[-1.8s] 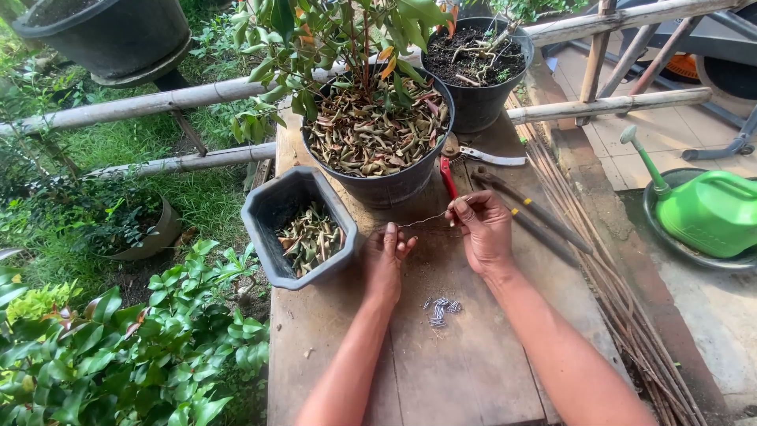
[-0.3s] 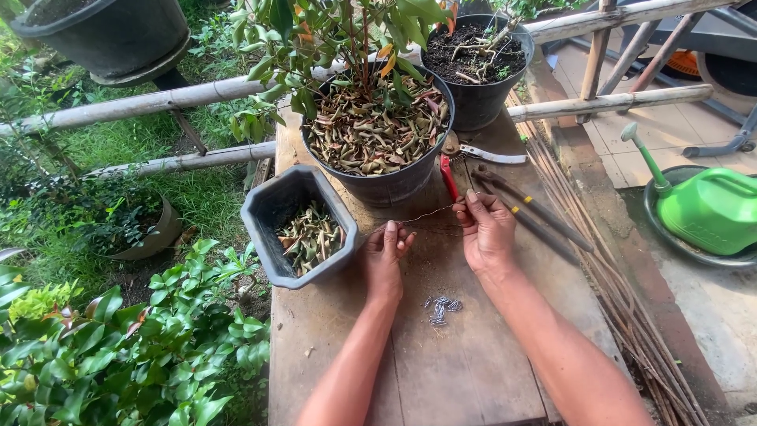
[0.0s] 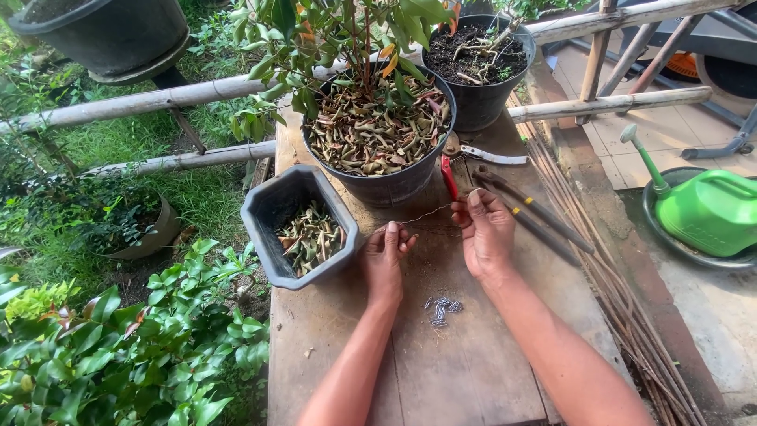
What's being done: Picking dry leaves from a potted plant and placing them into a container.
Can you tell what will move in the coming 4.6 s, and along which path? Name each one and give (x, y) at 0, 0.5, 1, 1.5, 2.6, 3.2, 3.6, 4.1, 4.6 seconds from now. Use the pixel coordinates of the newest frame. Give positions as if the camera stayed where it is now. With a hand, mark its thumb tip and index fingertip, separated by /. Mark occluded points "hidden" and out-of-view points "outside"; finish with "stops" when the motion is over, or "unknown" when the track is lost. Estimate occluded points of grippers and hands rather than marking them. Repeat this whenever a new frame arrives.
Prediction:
thin metal wire: (435, 211) (442, 217) (453, 222) (457, 218) (458, 219) (461, 217) (467, 221) (467, 227) (470, 232)
left hand: (394, 223)/(401, 225) (398, 222)/(408, 225) (409, 226)/(413, 223) (404, 225)/(409, 221) (402, 228)/(400, 223) (400, 228)/(407, 228) (395, 225)/(403, 222) (397, 225)/(401, 226) (403, 226)/(407, 225)
right hand: (472, 195)/(474, 195) (430, 217)/(438, 209) (420, 226)/(420, 223) (425, 221)/(422, 225) (429, 218)/(422, 226) (424, 221)/(422, 226) (422, 222)/(422, 226) (418, 225)/(418, 225) (415, 225)/(416, 232)

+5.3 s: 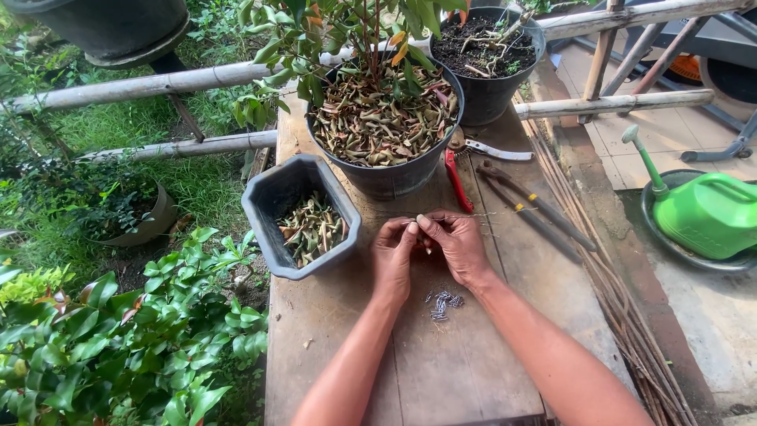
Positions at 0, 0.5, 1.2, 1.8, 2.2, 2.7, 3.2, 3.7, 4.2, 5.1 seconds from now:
left hand: (418, 223)/(415, 221) (407, 220)/(405, 220) (402, 215)/(405, 211) (395, 215)/(400, 213) (410, 219)/(411, 214) (404, 216)/(406, 212) (412, 219)/(405, 210) (408, 221)/(406, 217) (410, 222)/(405, 219) (419, 218)/(421, 218)
right hand: (418, 217)/(418, 226) (419, 214)/(421, 221) (435, 204)/(429, 218) (426, 212)/(427, 219) (425, 213)/(426, 218) (431, 207)/(428, 218) (432, 207)/(429, 216) (423, 216)/(426, 217) (423, 214)/(423, 220) (428, 211)/(426, 219)

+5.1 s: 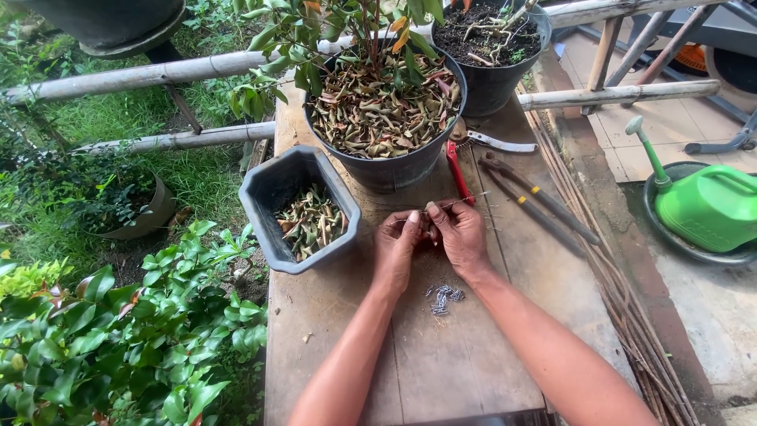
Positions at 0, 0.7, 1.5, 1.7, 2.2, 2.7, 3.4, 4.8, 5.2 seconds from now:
left hand: (419, 211)/(422, 211) (424, 215)/(421, 212) (423, 213)/(422, 214) (421, 212)/(420, 211) (417, 212)/(417, 211) (419, 212)/(421, 212) (418, 211)/(419, 213) (408, 214)/(413, 215) (404, 211)/(407, 206)

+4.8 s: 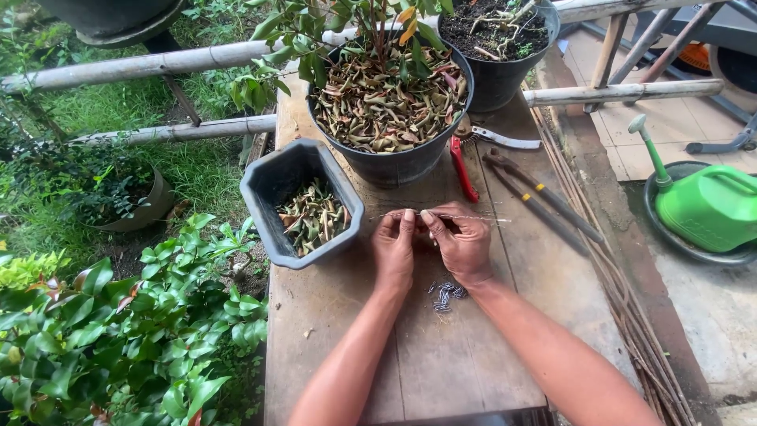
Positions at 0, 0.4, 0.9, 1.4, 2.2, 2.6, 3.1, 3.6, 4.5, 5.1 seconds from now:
thin metal wire: (439, 214) (439, 208) (440, 201) (451, 200) (456, 207) (465, 207) (461, 196) (453, 198) (448, 206) (447, 206)
left hand: (410, 211)/(414, 212) (406, 208)/(409, 202) (392, 205)/(410, 202) (403, 208)/(421, 207) (410, 209)/(417, 209) (414, 208)/(421, 213) (411, 208)/(416, 208) (412, 208)/(414, 202) (394, 204)/(408, 201) (387, 204)/(404, 202)
right hand: (423, 210)/(425, 214) (430, 205)/(428, 208) (456, 188)/(440, 200) (468, 184)/(449, 198) (426, 210)/(430, 211) (428, 206)/(432, 213) (442, 195)/(431, 205) (443, 192)/(435, 201) (432, 200)/(424, 203) (429, 200)/(423, 207)

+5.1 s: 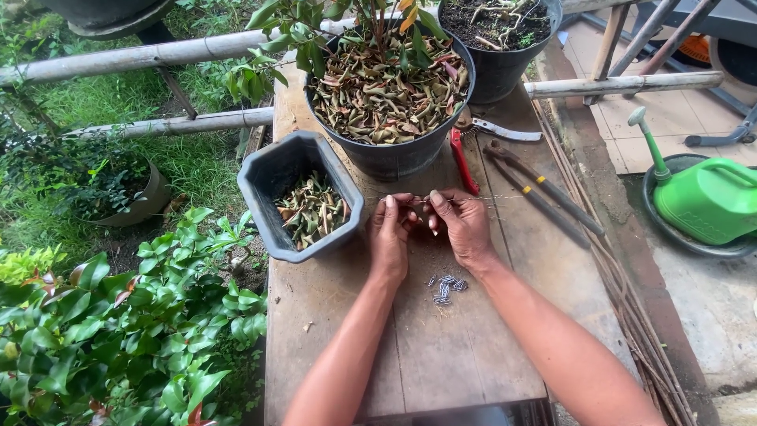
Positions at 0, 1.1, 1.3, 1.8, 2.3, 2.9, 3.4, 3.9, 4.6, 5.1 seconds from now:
left hand: (387, 197)/(405, 195) (388, 199)/(410, 197) (389, 199)/(409, 198) (392, 200)/(411, 192) (402, 198)/(407, 186) (413, 197)/(421, 194) (413, 200)/(420, 196) (416, 202)/(420, 196) (415, 200)/(418, 195) (411, 199)/(412, 191)

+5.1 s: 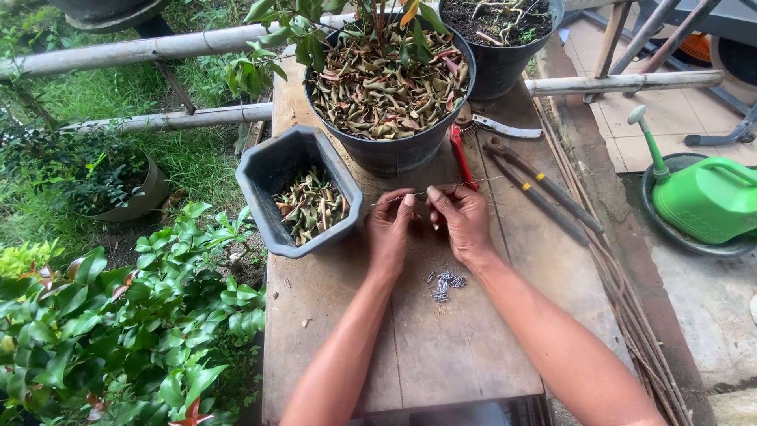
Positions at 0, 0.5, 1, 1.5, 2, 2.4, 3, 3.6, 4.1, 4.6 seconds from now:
right hand: (427, 187)/(429, 195) (422, 192)/(428, 198) (425, 189)/(427, 197) (428, 191)/(426, 204) (429, 190)/(424, 205) (434, 184)/(421, 202) (437, 184)/(424, 202) (443, 184)/(424, 201) (450, 180)/(427, 196) (442, 183)/(424, 197)

